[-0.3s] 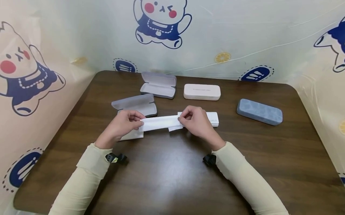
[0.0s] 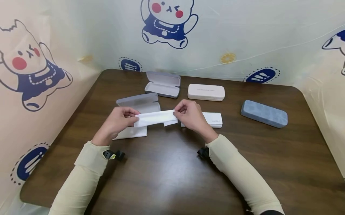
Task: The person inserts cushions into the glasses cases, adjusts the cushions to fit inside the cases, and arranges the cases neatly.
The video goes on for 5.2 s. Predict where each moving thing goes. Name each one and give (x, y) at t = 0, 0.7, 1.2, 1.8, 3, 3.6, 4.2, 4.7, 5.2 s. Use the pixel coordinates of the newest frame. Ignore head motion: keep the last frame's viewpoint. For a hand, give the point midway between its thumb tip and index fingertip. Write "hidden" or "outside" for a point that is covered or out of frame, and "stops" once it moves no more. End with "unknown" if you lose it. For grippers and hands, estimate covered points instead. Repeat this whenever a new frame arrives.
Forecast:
white folded cloth cushion: (155, 118) (140, 110) (139, 109) (139, 110) (141, 111) (141, 111) hidden hidden hidden
left hand: (134, 118) (118, 110) (117, 108) (117, 109) (115, 104) (117, 109) (116, 114) (113, 122) (108, 129)
right hand: (170, 113) (152, 103) (150, 102) (150, 103) (149, 96) (150, 101) (152, 104) (153, 108) (149, 124)

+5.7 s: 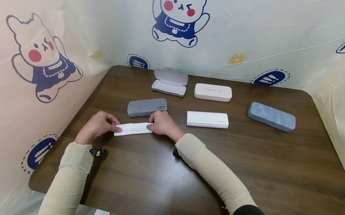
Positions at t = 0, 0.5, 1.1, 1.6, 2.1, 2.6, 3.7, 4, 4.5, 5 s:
white folded cloth cushion: (133, 128) (133, 130) (135, 124) (144, 113) (152, 100) (161, 92) (169, 86) stops
left hand: (115, 129) (116, 128) (117, 122) (125, 109) (133, 95) (141, 87) (152, 81) (153, 83) (153, 83) (149, 83)
right hand: (143, 125) (146, 127) (147, 122) (156, 110) (163, 99) (170, 91) (177, 86) (177, 88) (176, 87) (179, 86)

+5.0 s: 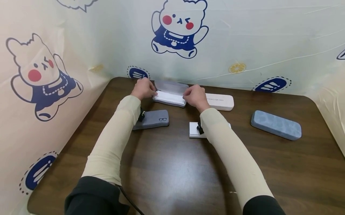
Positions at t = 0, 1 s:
left hand: (150, 93) (150, 84)
right hand: (179, 95) (181, 88)

